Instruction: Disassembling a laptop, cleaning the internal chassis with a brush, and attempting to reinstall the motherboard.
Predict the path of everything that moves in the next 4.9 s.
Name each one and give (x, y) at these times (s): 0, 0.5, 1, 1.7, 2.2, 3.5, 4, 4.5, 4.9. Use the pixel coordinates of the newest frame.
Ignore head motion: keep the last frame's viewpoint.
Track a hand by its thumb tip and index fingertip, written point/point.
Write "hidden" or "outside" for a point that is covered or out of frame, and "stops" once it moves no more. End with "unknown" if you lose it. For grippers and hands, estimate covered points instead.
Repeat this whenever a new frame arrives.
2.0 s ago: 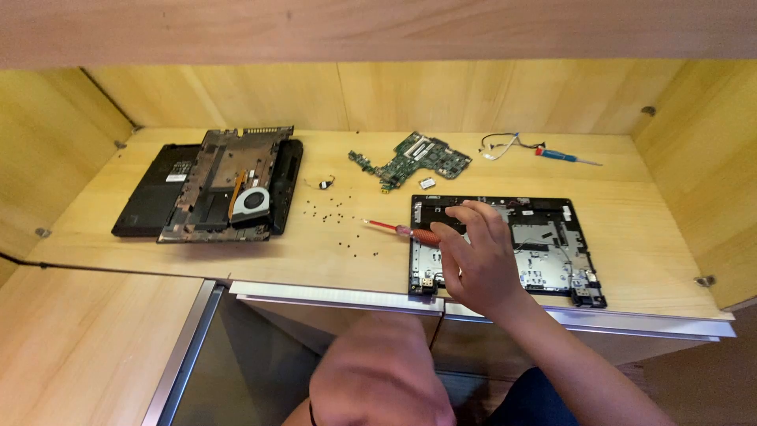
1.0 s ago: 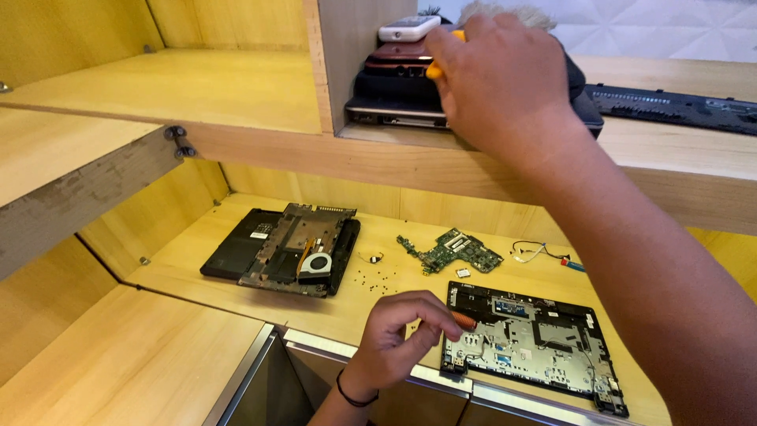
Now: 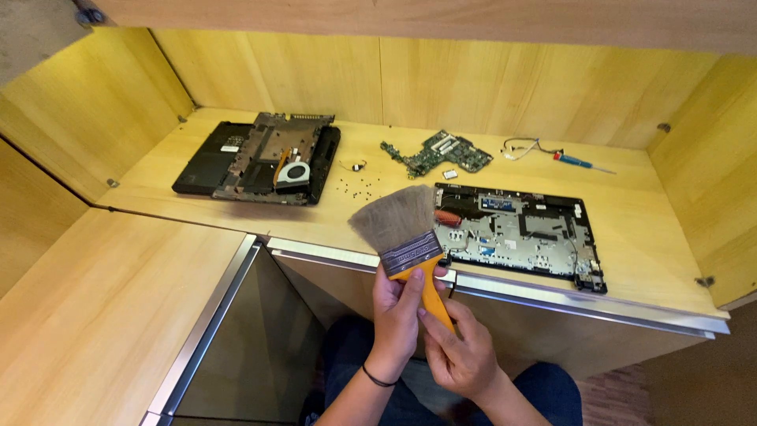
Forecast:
red-handled screwdriver: (444, 217) (444, 217) (431, 189) (337, 222) (327, 228) (313, 229) stops
orange-handled paintbrush: (416, 260) (555, 218) (582, 198) (511, 183) (584, 176) (653, 247) (637, 259) (605, 320) (655, 333)
laptop palmrest chassis with metal plate: (516, 234) (516, 234) (516, 234) (516, 234) (516, 234) (526, 258) (562, 248) (589, 244) (595, 245)
left hand: (418, 272)/(418, 257) (404, 227)/(412, 214) (401, 201)/(433, 189) (327, 226)/(337, 219) (314, 233)/(328, 221) (466, 290)/(468, 275) (517, 311)/(515, 283) (527, 320)/(525, 286) (537, 314)/(536, 283)
right hand: (431, 331)/(421, 311) (595, 248)/(594, 238) (587, 196)/(589, 207) (518, 174)/(514, 183) (582, 165)/(584, 181) (646, 276)/(653, 255) (598, 296)/(614, 278) (586, 367)/(592, 351) (638, 384)/(643, 360)

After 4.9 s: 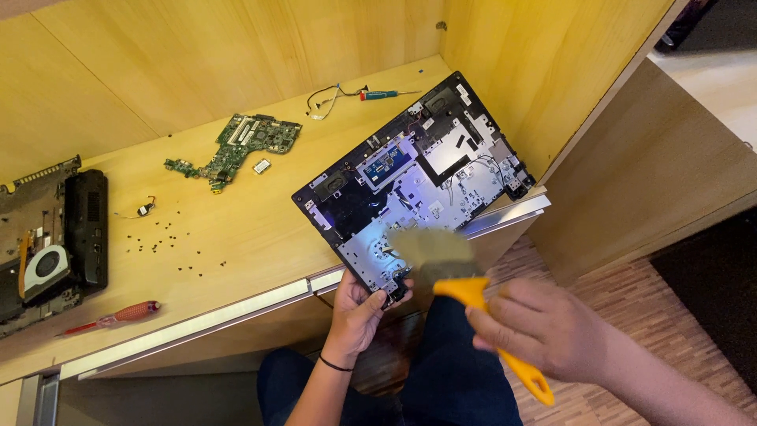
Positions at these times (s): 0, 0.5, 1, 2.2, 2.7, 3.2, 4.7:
orange-handled paintbrush: (464, 290) (525, 220) (505, 173) (458, 192) (423, 201) (352, 217) (455, 123)
laptop palmrest chassis with metal plate: (416, 186) (415, 184) (399, 188) (345, 231) (360, 217) (359, 187) (370, 207)
left hand: (385, 294)/(377, 256) (383, 294)/(374, 258) (372, 305)/(365, 266) (315, 302)/(310, 279) (318, 301)/(319, 275) (315, 300)/(315, 271) (296, 292)/(301, 263)
right hand: (474, 341)/(469, 315) (550, 269)/(546, 248) (511, 213)/(514, 196) (463, 218)/(477, 239) (460, 244)/(440, 217) (361, 264)/(362, 248) (460, 156)/(454, 136)

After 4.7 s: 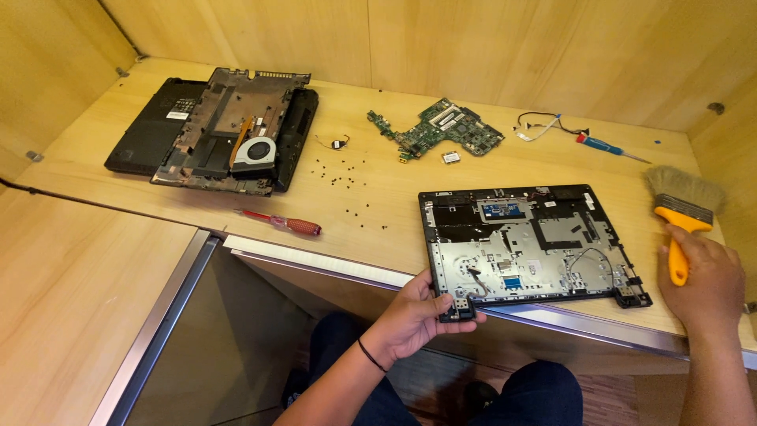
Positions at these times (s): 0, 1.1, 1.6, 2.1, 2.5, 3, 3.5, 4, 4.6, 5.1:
orange-handled paintbrush: (683, 215) (674, 219) (685, 201) (328, 284) (127, 329) (120, 335) (190, 263) (263, 262) (247, 242) (272, 264)
cooling fan with copper heat pipe: (254, 151) (259, 143) (231, 139) (237, 243) (193, 239) (182, 241) (214, 283) (234, 278) (244, 269) (248, 265)
left hand: (451, 300)/(457, 270) (279, 157)/(252, 152) (222, 161)/(218, 136) (220, 266)/(211, 242) (182, 277)/(163, 258) (172, 281)/(156, 257) (228, 313)/(206, 293) (264, 288)/(191, 242) (238, 287)/(234, 274) (243, 282)/(238, 267)
right hand: (664, 252)/(670, 228) (658, 250)/(661, 229) (679, 254)/(682, 245) (374, 316)/(357, 296) (194, 344)/(174, 332) (188, 341)/(171, 329) (232, 280)/(226, 255) (259, 255)/(245, 242) (259, 294)/(250, 278) (304, 275)/(293, 265)

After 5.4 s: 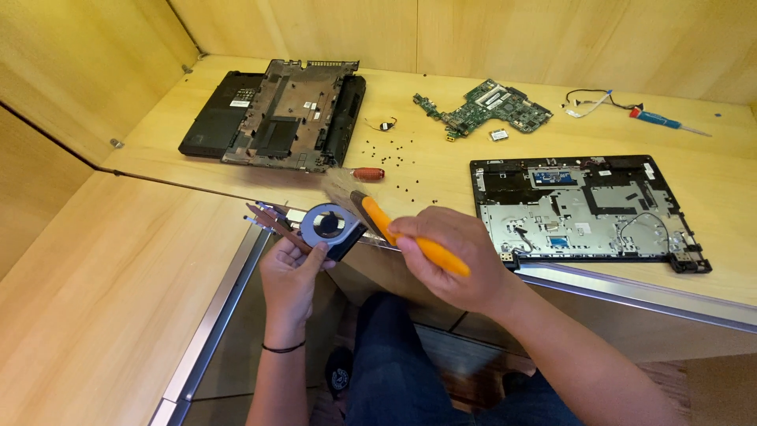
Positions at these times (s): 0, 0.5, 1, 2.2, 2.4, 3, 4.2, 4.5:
orange-handled paintbrush: (381, 218) (694, 125) outside outside outside stops
cooling fan with copper heat pipe: (329, 226) (298, 173) (284, 132) (300, 122) stops
white ribbon cable with blue ends: (590, 108) (590, 108) (590, 108) (590, 108) (590, 108) (598, 83) (522, 177) (531, 182)
left hand: (324, 241)/(317, 227) (290, 184)/(286, 168) (275, 130)/(261, 118) (469, 139)/(481, 139) (467, 136)/(477, 137) (472, 140)/(479, 140) (522, 174)/(521, 164) (521, 171)/(524, 165)
right hand: (401, 232)/(389, 225) (698, 158)/(700, 143) (721, 227)/(742, 194) (755, 197)/(748, 177) (659, 131)/(645, 122) (580, 114)/(579, 114) (524, 181)/(523, 172) (538, 190)/(533, 182)

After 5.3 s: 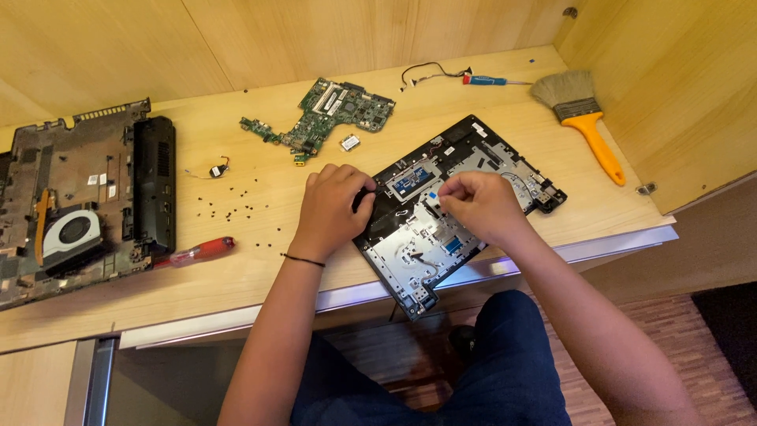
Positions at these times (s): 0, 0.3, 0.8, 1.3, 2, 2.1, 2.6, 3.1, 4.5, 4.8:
white ribbon cable with blue ends: (435, 196) (410, 174) (411, 187) (404, 194) (428, 209) (427, 210) (407, 188) (431, 206) (425, 209) (425, 210)
left hand: (372, 198)/(372, 189) (397, 185)/(403, 175) (408, 190)/(408, 186) (409, 180)/(409, 177) (408, 185)/(408, 179) (409, 187)/(409, 181) (403, 183)/(404, 177) (391, 185)/(398, 187) stops
right hand: (445, 202)/(439, 198) (422, 188)/(418, 187) (423, 191)/(418, 188) (424, 187)/(420, 183) (429, 188)/(424, 188) (428, 189)/(422, 190) (417, 192)/(414, 187) stops

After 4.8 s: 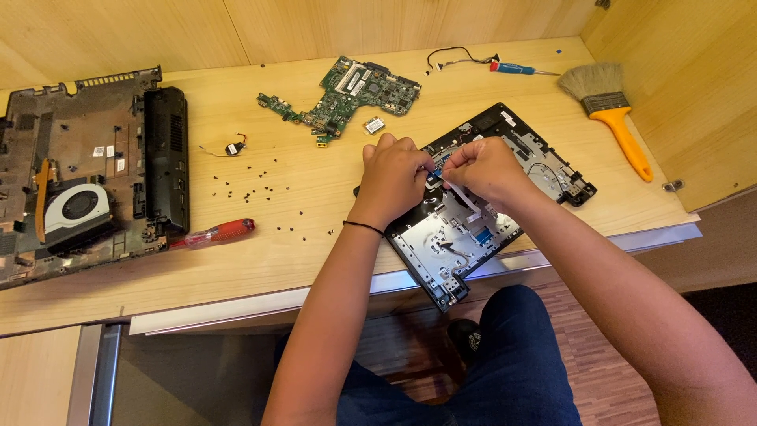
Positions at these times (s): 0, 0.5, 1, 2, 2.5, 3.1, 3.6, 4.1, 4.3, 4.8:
white ribbon cable with blue ends: (464, 196) (464, 196) (464, 197) (464, 197) (464, 197) (440, 180) (447, 204) (442, 206) (442, 206) (447, 197)
left hand: (422, 175)/(431, 173) (422, 175)/(431, 172) (422, 175)/(431, 173) (421, 175)/(431, 172) (422, 175)/(431, 173) (414, 174)/(423, 166) (420, 201)/(421, 188) (433, 203)/(436, 197) (432, 206)/(435, 200) (442, 198)/(438, 199)
right hand: (445, 181)/(442, 176) (445, 181)/(441, 176) (446, 180)/(441, 176) (447, 180)/(442, 175) (447, 181)/(442, 176) (446, 177)/(444, 175) (455, 209)/(453, 202) (453, 208)/(451, 203) (451, 209)/(452, 205) (456, 199)/(454, 198)

